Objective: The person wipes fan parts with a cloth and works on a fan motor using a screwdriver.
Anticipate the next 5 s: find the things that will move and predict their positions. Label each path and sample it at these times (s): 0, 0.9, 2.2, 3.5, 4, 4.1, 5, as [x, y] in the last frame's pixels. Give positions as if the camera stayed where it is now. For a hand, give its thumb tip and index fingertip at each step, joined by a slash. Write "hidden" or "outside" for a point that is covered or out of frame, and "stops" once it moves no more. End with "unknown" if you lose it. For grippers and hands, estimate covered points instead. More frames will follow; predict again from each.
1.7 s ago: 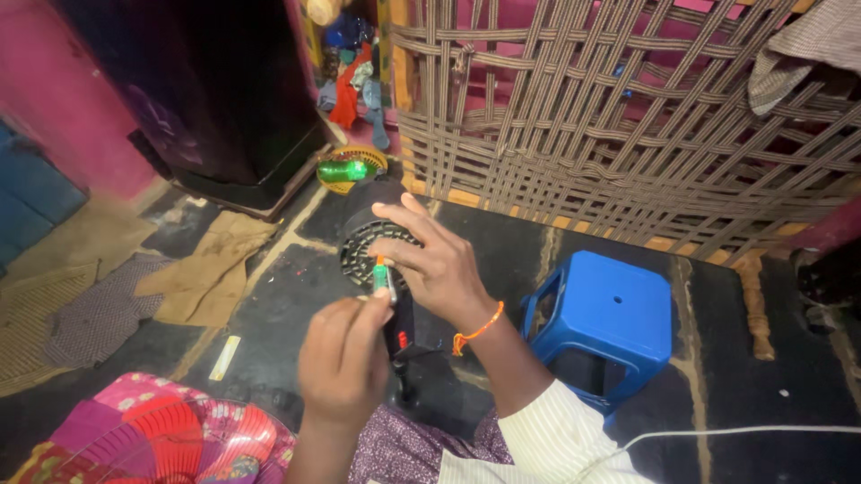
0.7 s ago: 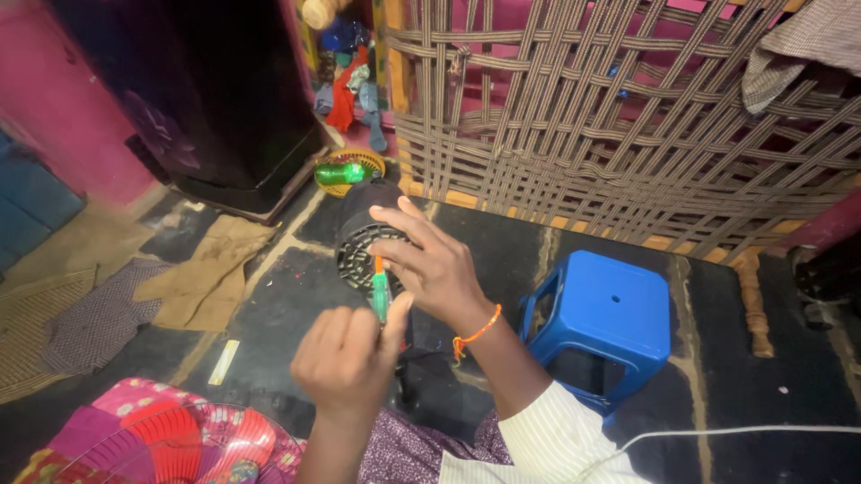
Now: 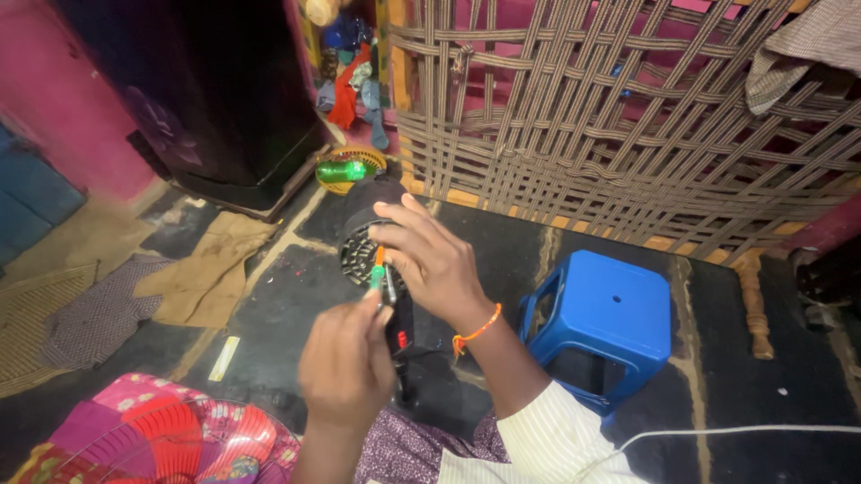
green and orange screwdriver: [377, 276] [377, 285] [357, 285] [355, 287] [358, 288] stops
left hand: [385, 307]/[375, 294] [387, 302]/[361, 345] [344, 313]/[335, 345] [345, 314]/[338, 339] [348, 317]/[337, 341] [348, 317]/[337, 340] [357, 317]/[348, 330]
right hand: [386, 254]/[380, 233] [389, 250]/[384, 239] [388, 245]/[393, 236] [385, 244]/[393, 239] [389, 243]/[393, 238] [388, 243]/[392, 236] [394, 246]/[401, 227]

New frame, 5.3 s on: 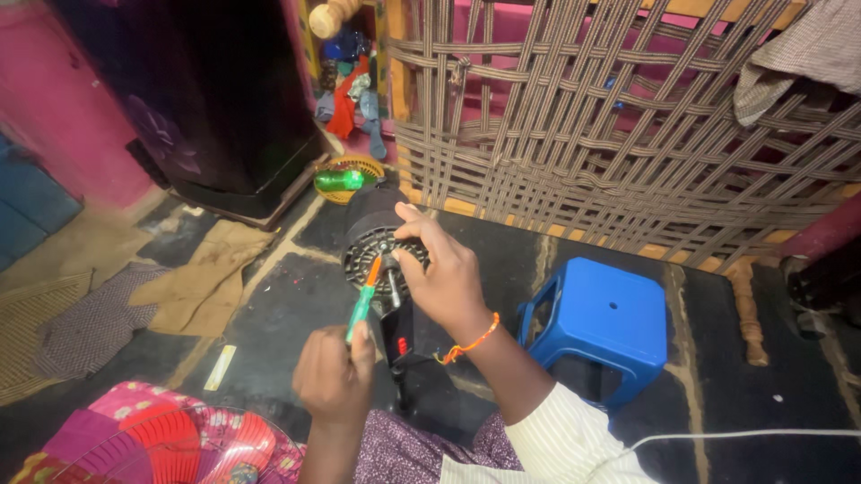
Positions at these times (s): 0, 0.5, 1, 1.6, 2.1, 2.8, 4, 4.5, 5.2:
green and orange screwdriver: [366, 296] [369, 296] [375, 292] [384, 299] [382, 285] [379, 286] [372, 284] [375, 275] [376, 284]
left hand: [362, 321]/[352, 335] [368, 320]/[355, 335] [383, 309]/[360, 349] [404, 308]/[372, 329] [387, 312]/[371, 305] [377, 302]/[357, 348] [382, 297]/[355, 323] [364, 300]/[355, 281] [375, 300]/[356, 322]
right hand: [398, 253]/[404, 233] [399, 252]/[405, 232] [393, 259]/[394, 241] [392, 284]/[382, 271] [391, 268]/[400, 235] [397, 252]/[394, 241] [397, 252]/[388, 245] [393, 248]/[389, 240] [397, 246]/[398, 237]

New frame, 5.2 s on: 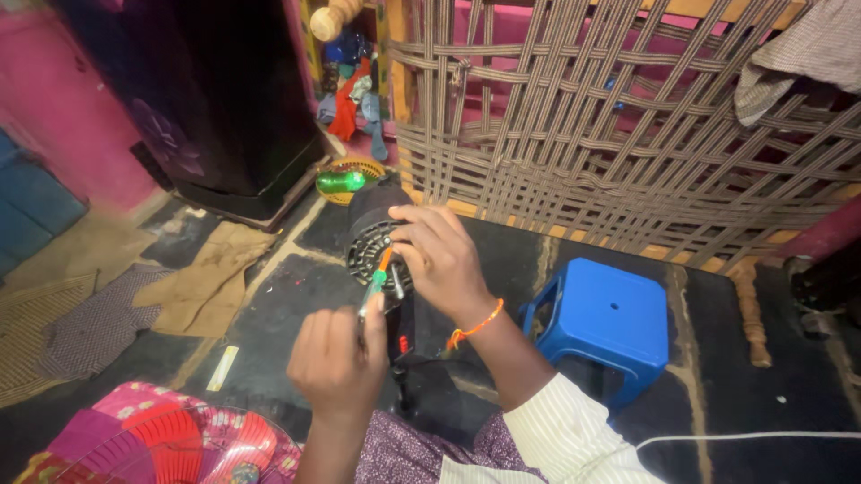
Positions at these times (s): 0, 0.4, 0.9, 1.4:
green and orange screwdriver: [377, 282] [347, 293] [341, 313] [383, 303]
left hand: [376, 299]/[358, 321] [325, 316]/[320, 334] [331, 276]/[318, 286] [381, 267]/[378, 250]
right hand: [398, 245]/[399, 236] [397, 251]/[395, 242] [404, 248]/[403, 243] [412, 264]/[400, 244]

